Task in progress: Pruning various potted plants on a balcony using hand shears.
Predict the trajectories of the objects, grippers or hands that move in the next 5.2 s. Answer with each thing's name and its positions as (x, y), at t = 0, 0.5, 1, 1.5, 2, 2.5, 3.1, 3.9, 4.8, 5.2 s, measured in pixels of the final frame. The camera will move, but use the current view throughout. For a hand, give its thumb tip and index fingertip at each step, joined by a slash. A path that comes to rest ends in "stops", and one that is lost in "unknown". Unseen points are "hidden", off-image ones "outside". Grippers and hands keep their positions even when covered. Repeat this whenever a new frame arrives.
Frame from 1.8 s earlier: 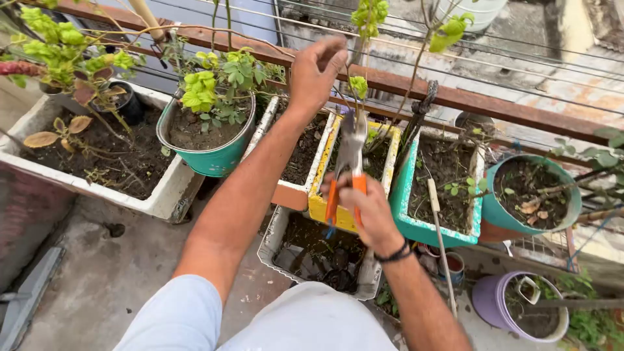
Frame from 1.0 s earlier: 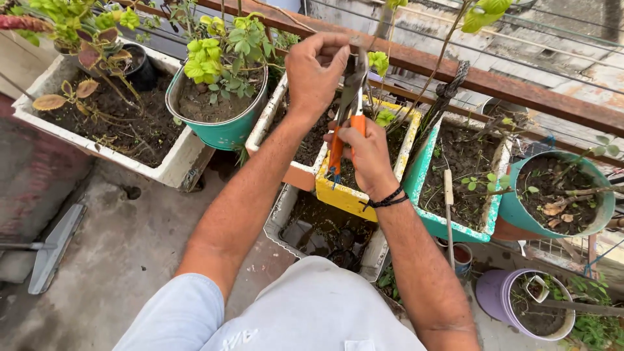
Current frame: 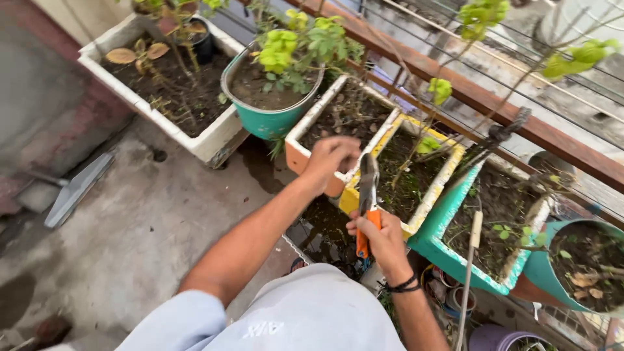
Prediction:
orange-handled pruning shears: (368, 200) (364, 198) (357, 202) (379, 210) (375, 212) (394, 239) (422, 194) (415, 183) stops
left hand: (351, 146)/(357, 145) (350, 86)/(350, 83) (410, 108)/(418, 112) (350, 83)/(362, 75) (330, 63)/(335, 64) (309, 111)/(310, 105) (450, 159)/(449, 152) (438, 149)/(440, 143) stops
right hand: (360, 219)/(354, 218) (357, 217)/(352, 216) (351, 217)/(346, 217) (369, 228)/(363, 221) (369, 231)/(364, 230) (388, 259)/(378, 248) (418, 203)/(412, 201) (408, 193)/(403, 189) (409, 190)/(405, 188) (410, 187)/(405, 185)

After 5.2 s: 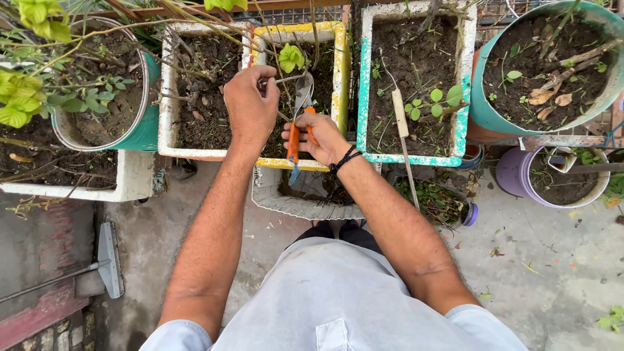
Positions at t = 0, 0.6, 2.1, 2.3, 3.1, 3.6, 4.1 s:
orange-handled pruning shears: (302, 110) (308, 114) (313, 118) (319, 118) (329, 112) (318, 105) (315, 99)
bunch of twigs and stem cuttings: (282, 80) (289, 83) (288, 79) (289, 77) hidden hidden (301, 72)
left hand: (272, 78)/(271, 72) (282, 86)/(283, 78) (283, 72)/(281, 65) (289, 70)/(289, 61) (305, 44)/(299, 38) (308, 61)/(303, 63) (299, 70)/(294, 72)
right hand: (299, 121)/(294, 121) (306, 131)/(301, 127) (301, 134)/(304, 132) (311, 139)/(315, 135) (329, 138)/(324, 128) (319, 123)/(316, 120) (317, 118)/(313, 112)

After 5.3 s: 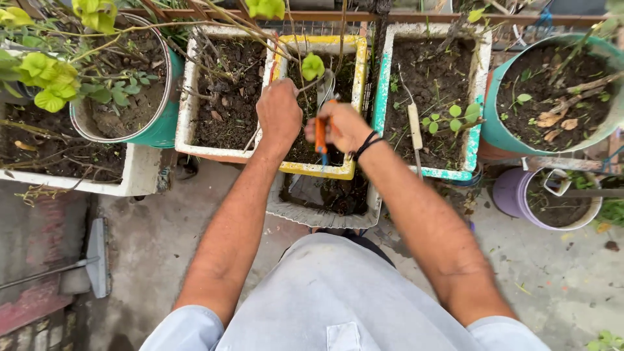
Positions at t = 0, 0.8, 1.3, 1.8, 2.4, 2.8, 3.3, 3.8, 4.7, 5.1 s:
orange-handled pruning shears: (325, 105) (364, 144) (322, 181) (300, 168) (300, 156) (298, 160) (295, 173) (303, 193) (278, 232) (258, 258)
bunch of twigs and stem cuttings: (298, 91) (277, 64) (283, 95) (280, 122) (286, 112) (291, 114) (250, 124) (184, 181) (265, 262) (232, 278)
left hand: (285, 96)/(290, 96) (269, 63)/(280, 73) (278, 97)/(284, 98) (272, 118)/(283, 129) (282, 114)/(291, 126) (286, 114)/(295, 126) (238, 108)/(256, 117) (143, 172)/(166, 174) (270, 262)/(279, 259) (217, 267)/(237, 262)
right hand: (319, 112)/(317, 114) (350, 168)/(348, 160) (326, 209)/(319, 200) (307, 185)/(290, 179) (302, 170)/(296, 169) (296, 178)/(280, 182) (286, 203)/(288, 200) (282, 223)/(288, 209) (265, 247)/(272, 238) (246, 276)/(247, 264)

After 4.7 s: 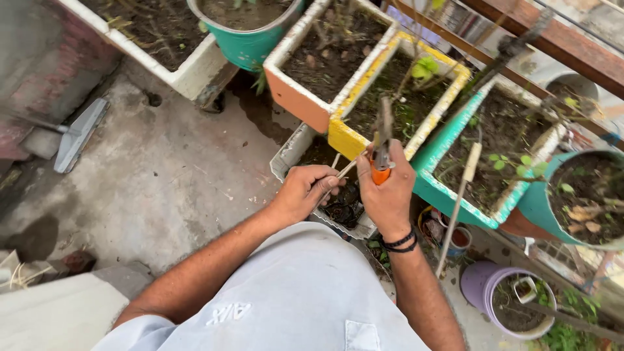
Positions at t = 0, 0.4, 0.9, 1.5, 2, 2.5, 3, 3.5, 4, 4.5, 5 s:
orange-handled pruning shears: (381, 151) (351, 162) (291, 170) (318, 169) (224, 163) (87, 149) (119, 117) outside outside outside outside
bunch of twigs and stem cuttings: (339, 175) (300, 172) (264, 159) (281, 166) (200, 177) (99, 175) (74, 120) outside outside outside outside
left hand: (338, 180)/(341, 186) (292, 156)/(309, 164) (265, 155)/(281, 156) (269, 178)/(274, 171) (195, 189)/(196, 185) (103, 180)/(114, 167) (81, 131)/(82, 137) outside outside outside outside
right hand: (359, 158)/(370, 154) (325, 172)/(328, 165) (260, 171)/(271, 161) (285, 166)/(290, 161) (202, 177)/(206, 171) (73, 168)/(82, 165) (111, 136)/(118, 133) (6, 15)/outside outside outside outside

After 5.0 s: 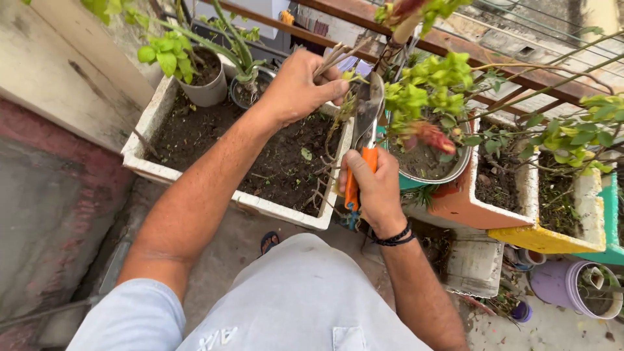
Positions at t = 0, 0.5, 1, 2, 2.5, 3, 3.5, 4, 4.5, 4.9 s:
orange-handled pruning shears: (365, 139) (332, 243) (438, 242) (494, 255) (547, 254) (535, 232) (522, 214) (518, 211) (482, 172) (476, 165)
bunch of twigs and stem cuttings: (331, 60) (274, 150) (348, 224) (460, 222) (619, 117) (595, 92) (587, 113) (562, 98) (551, 108) (569, 111)
left hand: (346, 86)/(339, 93) (287, 158)/(289, 165) (371, 236)/(356, 239) (480, 230)/(471, 231) outside outside/(615, 99) (612, 145)/(600, 117) (590, 108)/(572, 98) (573, 116)/(559, 107) (590, 125)/(583, 118)
right hand: (349, 153)/(348, 164) (344, 265)/(344, 258) (416, 268)/(411, 258) (474, 287)/(480, 268) (521, 276)/(526, 256) (522, 262)/(521, 246) (515, 248)/(512, 230) (514, 239)/(513, 227) (479, 195)/(477, 182) (472, 187)/(470, 177)

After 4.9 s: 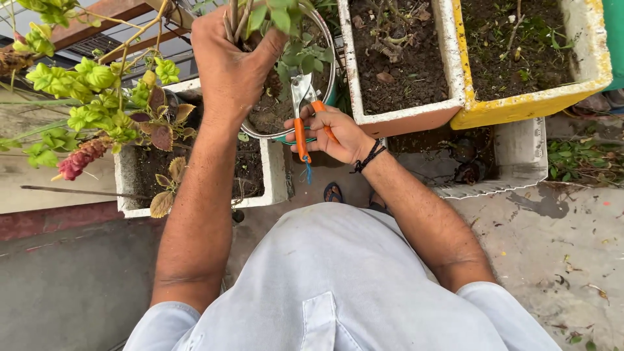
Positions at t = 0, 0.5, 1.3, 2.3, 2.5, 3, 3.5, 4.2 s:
orange-handled pruning shears: (305, 99) (312, 97) (312, 109) (306, 110) (303, 101) (309, 109) (305, 129) (347, 187)
bunch of twigs and stem cuttings: (239, 24) (244, 20) (179, 95) (153, 94) (147, 95) (241, 124) (238, 114) (106, 187)
left hand: (287, 22)/(276, 17) (293, 18)/(282, 11) (188, 84)/(194, 82) (162, 74)/(172, 87) (157, 73)/(179, 80) (256, 91)/(243, 74) (255, 83)/(240, 65) (97, 162)/(106, 151)
right hand: (312, 124)/(304, 116) (313, 109)/(311, 111) (310, 123)/(311, 123) (314, 130)/(300, 124) (308, 122)/(297, 114) (311, 111)/(303, 116) (292, 148)/(292, 145) (350, 209)/(361, 199)

